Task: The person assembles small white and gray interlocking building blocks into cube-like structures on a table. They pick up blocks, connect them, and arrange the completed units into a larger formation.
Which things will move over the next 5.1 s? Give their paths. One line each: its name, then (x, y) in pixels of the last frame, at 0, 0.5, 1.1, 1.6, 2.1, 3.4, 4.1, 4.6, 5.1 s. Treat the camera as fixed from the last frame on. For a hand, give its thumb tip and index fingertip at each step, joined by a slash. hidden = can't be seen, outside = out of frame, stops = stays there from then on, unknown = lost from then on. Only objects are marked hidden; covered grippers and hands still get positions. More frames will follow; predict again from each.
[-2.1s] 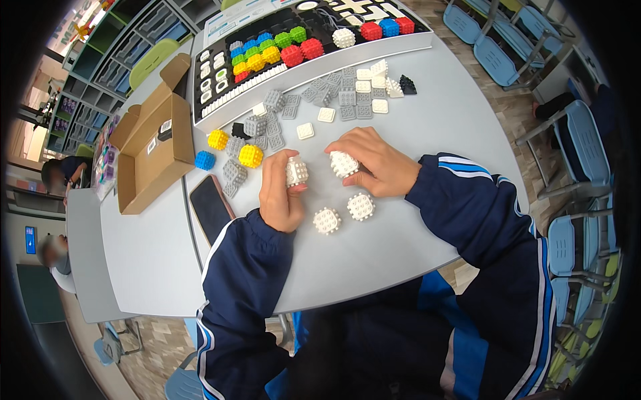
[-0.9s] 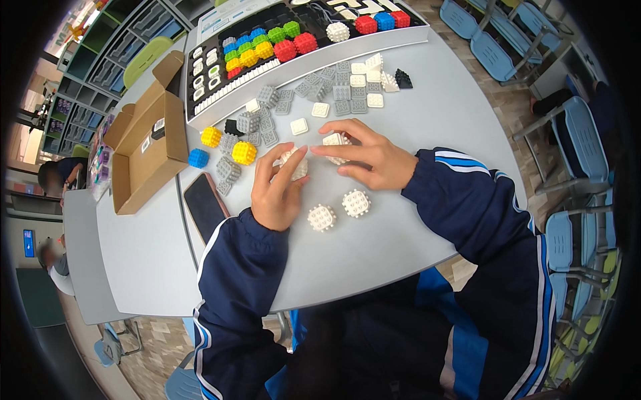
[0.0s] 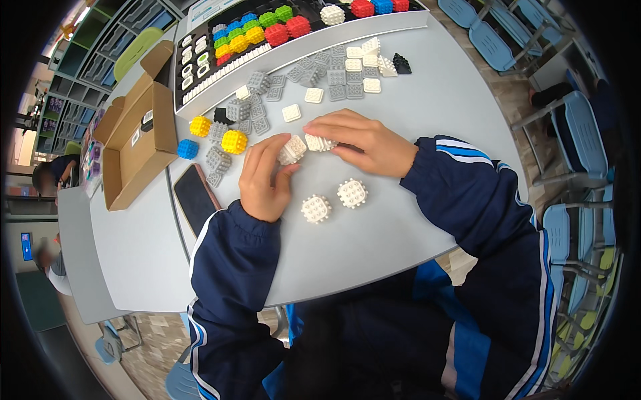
flat white square connector: (291, 113) (291, 113) (291, 113) (291, 113) (291, 113) (291, 116) (280, 188) (318, 213) (318, 208)
flat white square connector: (372, 86) (372, 86) (372, 86) (372, 86) (372, 86) (371, 113) (365, 140) (351, 194) (351, 193)
left hand: (291, 166)/(288, 136) (292, 165)/(291, 134) (293, 165)/(291, 135) (292, 168)/(282, 138) (293, 179)/(284, 146) (289, 128)/(289, 116) (275, 202)/(270, 184) (319, 234)/(315, 215) (317, 231)/(312, 213)
right hand: (337, 148)/(307, 129) (337, 148)/(307, 128) (333, 148)/(307, 124) (337, 157)/(321, 127) (339, 168)/(314, 133) (379, 123)/(373, 114) (376, 156)/(368, 143) (365, 212)/(355, 202) (360, 209)/(357, 201)

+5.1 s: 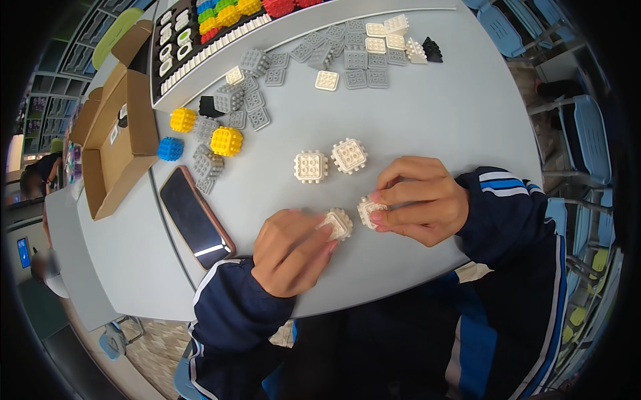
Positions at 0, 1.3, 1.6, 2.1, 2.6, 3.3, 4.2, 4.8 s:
white studded cube: (338, 224) (333, 224) (331, 227) (343, 221) (323, 231) (343, 252) (316, 212) (327, 212)
white studded cube: (373, 212) (370, 202) (370, 203) (364, 207) (375, 209) (371, 236) (378, 200) (369, 193)
flat white square connector: (335, 225) (331, 226) (330, 228) (323, 226) (316, 223) hidden hidden (324, 214)
flat white square connector: (375, 210) (372, 199) (372, 199) (370, 198) (368, 196) hidden hidden (368, 192)
left hand: (330, 244)/(327, 229) (320, 240)/(325, 230) (320, 242)/(323, 235) (332, 236)/(335, 228) (317, 239)/(316, 197) (350, 255)/(342, 222) (325, 223)/(317, 185) (319, 223)/(321, 194)
right hand: (381, 223)/(380, 217) (378, 213)/(370, 203) (377, 214)/(373, 205) (373, 216)/(364, 203) (384, 233)/(358, 187) (371, 248)/(356, 221) (373, 219)/(361, 187) (375, 210)/(361, 192)

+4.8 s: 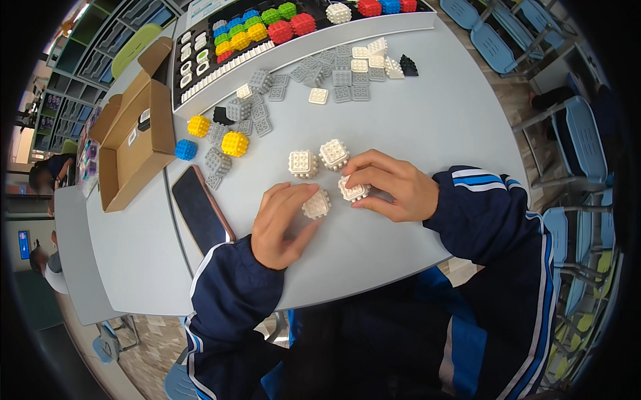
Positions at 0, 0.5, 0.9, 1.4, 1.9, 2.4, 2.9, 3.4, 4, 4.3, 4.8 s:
white studded cube: (334, 154) (334, 154) (334, 154) (339, 155) (333, 171) (333, 171) (333, 171) (333, 171) (333, 171) (333, 171) hidden
gray studded cube: (238, 110) (238, 110) (238, 110) (238, 110) (238, 110) (238, 110) (241, 108) (280, 158) (276, 140) (271, 134) (297, 179)
gray studded cube: (260, 82) (260, 82) (260, 82) (260, 82) (260, 82) (283, 95) (311, 113) (346, 137) (328, 151) (326, 151) (321, 150)
left hand: (311, 218)/(312, 188) (312, 223)/(309, 191) (297, 176)/(280, 143) (302, 179)/(287, 151) (250, 144)/(239, 127) (255, 118)/(229, 102) (251, 116)/(234, 101) (261, 158)/(266, 143) (285, 151)/(271, 126) (279, 150)/(260, 121) (297, 192)/(284, 160)
right hand: (360, 205)/(346, 186) (362, 208)/(347, 171) (358, 164)/(344, 114) (357, 165)/(342, 114) (360, 107)/(332, 94) (280, 79)/(248, 75) (280, 83)/(264, 78) (360, 150)/(339, 134) (342, 162)/(324, 143) (341, 160)/(322, 143) (334, 157)/(312, 142)

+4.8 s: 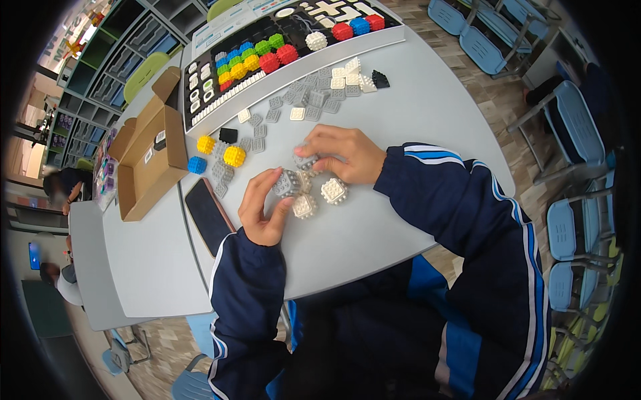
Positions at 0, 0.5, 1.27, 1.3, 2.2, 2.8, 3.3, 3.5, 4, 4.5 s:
white studded cube: (301, 181) (301, 181) (303, 185) (303, 186) (264, 187) (269, 189) (271, 186) (269, 178) (272, 169) (293, 187)
white studded cube: hidden hidden hidden hidden (338, 141) (331, 163) (331, 161) (332, 150) (321, 151) (320, 169)
gray studded cube: (286, 184) (294, 181) (290, 181) (291, 181) (259, 162) (268, 165) (273, 162) (267, 152) (259, 152) (279, 167)
gray studded cube: (306, 159) (310, 157) (306, 158) (305, 159) (325, 124) (314, 150) (313, 153) (313, 139) (315, 130) (317, 143)
left hand: (290, 197)/(277, 170) (293, 196)/(282, 167) (292, 195)/(284, 167) (292, 195)/(284, 167) (237, 163)/(255, 139) (250, 158)/(272, 146) (255, 154)/(279, 143) (244, 151)/(263, 129) (298, 175)/(261, 133) (301, 181)/(280, 147)
right hand: (319, 166)/(298, 153) (322, 167)/(303, 152) (318, 172)/(299, 153) (318, 172)/(298, 153) (342, 124)/(311, 109) (314, 147)/(300, 141) (312, 149)/(297, 143) (317, 130)/(300, 123) (315, 179)/(302, 123) (315, 182)/(306, 135)

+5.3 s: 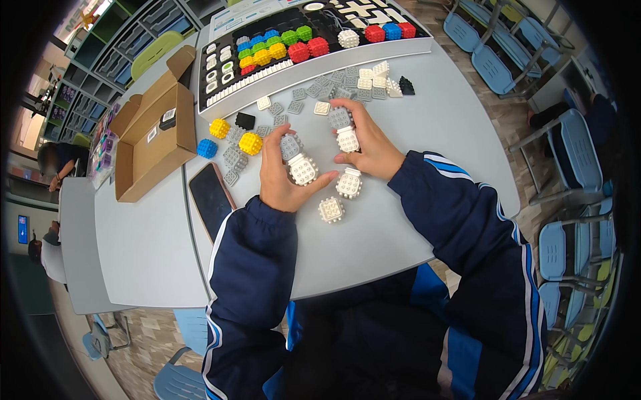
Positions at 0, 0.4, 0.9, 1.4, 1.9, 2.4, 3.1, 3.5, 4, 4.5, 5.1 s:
white studded cube: (303, 171) (307, 183) (300, 165) (304, 161) (308, 157) stops
gray studded cube: (291, 148) (296, 159) (289, 143) (313, 146) (301, 145) stops
gray studded cube: (340, 119) (344, 122) (340, 137) stops
gray studded cube: (236, 135) (236, 135) (236, 135) (236, 135) (236, 135) (236, 135) (236, 135) (236, 135) (246, 143) (236, 144) (261, 165)
gray studded cube: (235, 158) (235, 158) (235, 158) (235, 158) (235, 158) hidden hidden hidden hidden (230, 163) (249, 187)
left hand: (328, 171)/(288, 126) (321, 172)/(298, 140) (324, 168)/(289, 124) (318, 163)/(293, 122) (313, 162)/(284, 129) (241, 161)/(230, 137) (247, 158)/(230, 128) (253, 151)/(241, 144) (253, 154)/(239, 145) (244, 157)/(222, 144) (276, 174)/(235, 165)
right hand: (335, 160)/(331, 103) (340, 158)/(334, 109) (341, 163)/(325, 133) (341, 160)/(322, 120) (362, 130)/(355, 100) (337, 93)/(322, 78) (331, 101)/(313, 92) (356, 99)/(346, 88) (351, 190)/(351, 170) (350, 200)/(344, 173) (346, 220)/(338, 195)

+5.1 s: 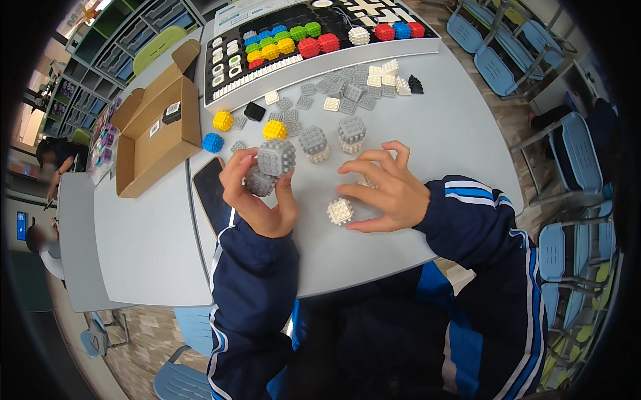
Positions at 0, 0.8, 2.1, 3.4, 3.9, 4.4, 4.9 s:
white studded cube: (366, 179) hidden hidden hidden hidden (373, 184) (375, 203)
flat white square connector: (340, 211) hidden hidden hidden hidden (328, 197) (332, 205)
gray studded cube: (275, 158) (369, 198) (379, 168) (374, 169) (372, 175) (378, 158) (378, 167)
gray studded cube: (259, 181) hidden (332, 201) (331, 198) (331, 198) (321, 186) (326, 189)
left hand: (286, 169)/(246, 158) (340, 211)/(352, 203) (348, 209)/(333, 185) (351, 212)/(334, 196) (347, 215)/(335, 186) (338, 216)/(321, 164) (347, 238)/(323, 161)
right hand: (355, 217)/(348, 191) (360, 221)/(351, 186) (379, 183)/(361, 154) (374, 185)/(361, 158) (373, 188)/(355, 166) (372, 201)/(355, 146) (379, 227)/(352, 159)

